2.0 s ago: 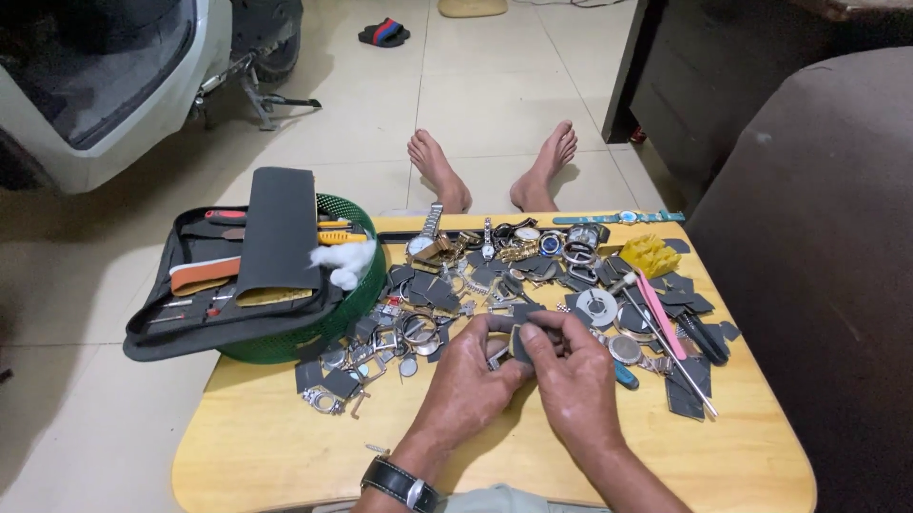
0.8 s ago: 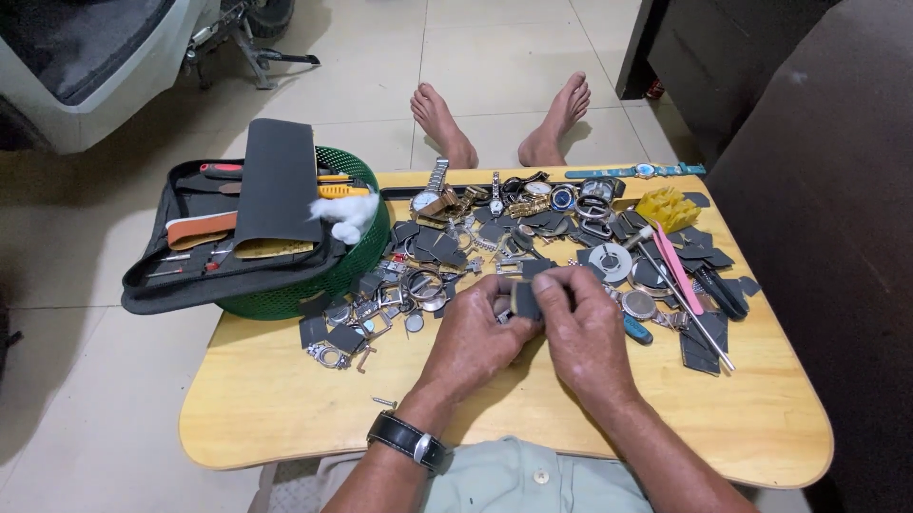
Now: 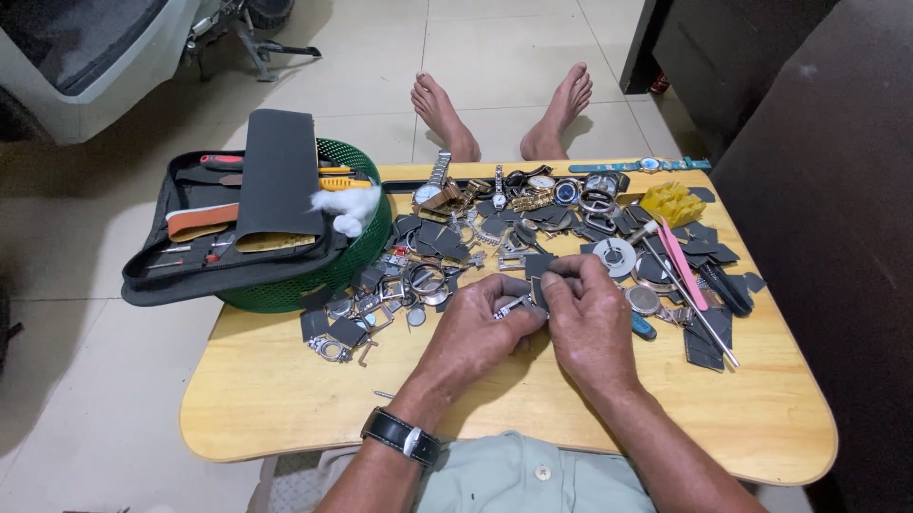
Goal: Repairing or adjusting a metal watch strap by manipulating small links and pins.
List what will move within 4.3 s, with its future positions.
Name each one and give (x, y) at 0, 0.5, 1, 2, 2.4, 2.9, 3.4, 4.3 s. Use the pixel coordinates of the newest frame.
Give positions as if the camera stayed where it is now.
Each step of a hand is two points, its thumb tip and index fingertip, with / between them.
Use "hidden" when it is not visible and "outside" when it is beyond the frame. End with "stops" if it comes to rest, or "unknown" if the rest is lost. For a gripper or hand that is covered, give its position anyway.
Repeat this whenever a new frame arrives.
small dark gray sandpaper piece: (539, 291) (543, 286) (539, 272) (544, 279) (539, 272) (542, 270) (536, 283) (540, 267)
left hand: (534, 320)/(535, 294) (541, 324)/(531, 280) (538, 306)/(519, 269) (530, 311)/(512, 265) (531, 313)/(515, 266) stops
right hand: (550, 278)/(552, 269) (540, 274)/(549, 268) (528, 279)/(540, 259) (536, 280)/(543, 259) (540, 275)/(539, 261) (534, 280)/(547, 259) (524, 285)/(529, 266) (551, 273)/(555, 256)

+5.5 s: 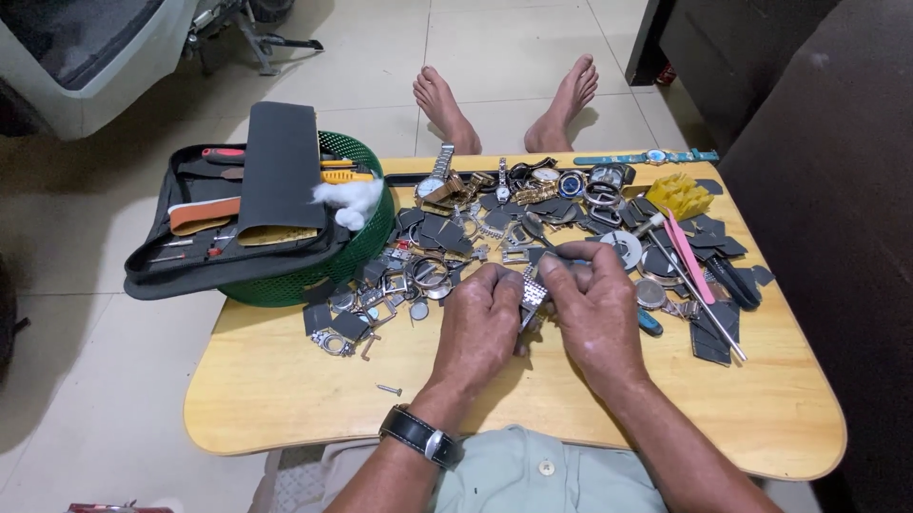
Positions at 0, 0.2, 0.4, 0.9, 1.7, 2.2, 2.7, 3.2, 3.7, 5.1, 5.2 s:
left hand: (509, 282)/(527, 297) (508, 277)/(525, 295) (509, 277)/(525, 294) (513, 280)/(527, 298) (510, 285)/(526, 289) (509, 287)/(526, 293) (509, 286)/(524, 289) (514, 281)/(524, 296) (500, 273)/(516, 296) stops
right hand: (549, 264)/(559, 249) (535, 273)/(543, 257) (531, 279)/(536, 260) (546, 262)/(557, 247) (530, 282)/(537, 256) (530, 273)/(539, 250) (532, 290)/(545, 252) (539, 279)/(548, 252) (522, 292)/(536, 256) (527, 279)/(529, 263) (533, 274)/(534, 259)

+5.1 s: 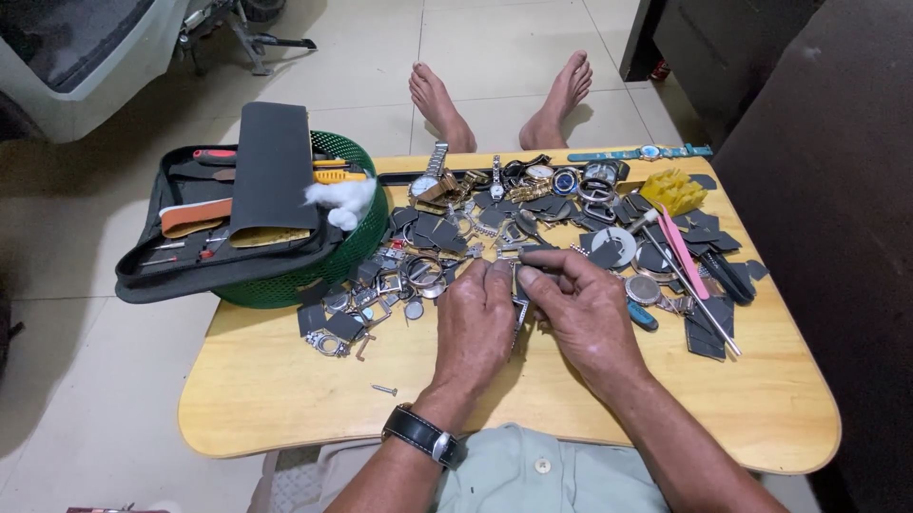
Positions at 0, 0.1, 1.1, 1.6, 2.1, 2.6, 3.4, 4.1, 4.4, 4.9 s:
right hand: (524, 276)/(525, 260) (530, 271)/(531, 256) (532, 266)/(539, 246) (531, 265)/(537, 247) (534, 261)/(538, 247) (533, 260)/(537, 245) (533, 263)/(534, 250) (538, 264)/(543, 248) (532, 267)/(534, 253) (524, 270)/(528, 257)

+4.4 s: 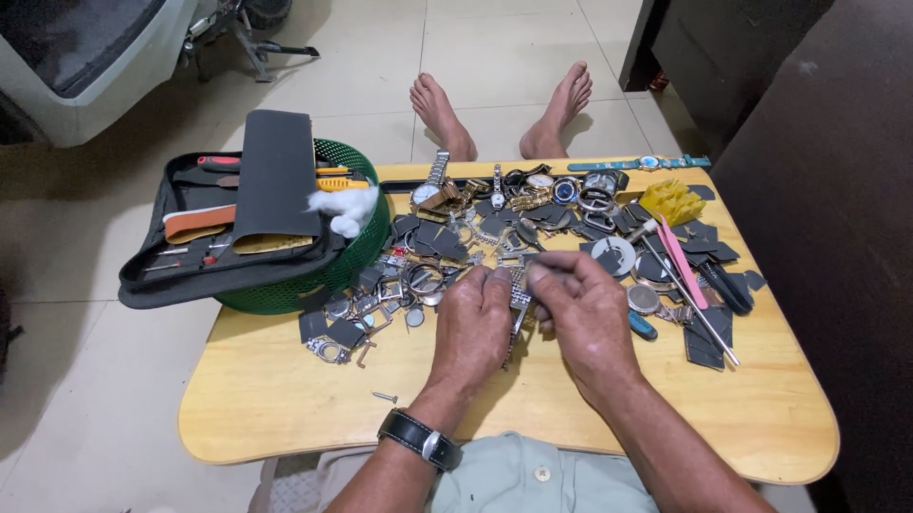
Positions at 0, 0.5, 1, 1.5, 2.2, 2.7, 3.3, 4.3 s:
silver metal link watch strap: (518, 306) (516, 312) (523, 309) (518, 317) (519, 321) (523, 320) (524, 322) (527, 329)

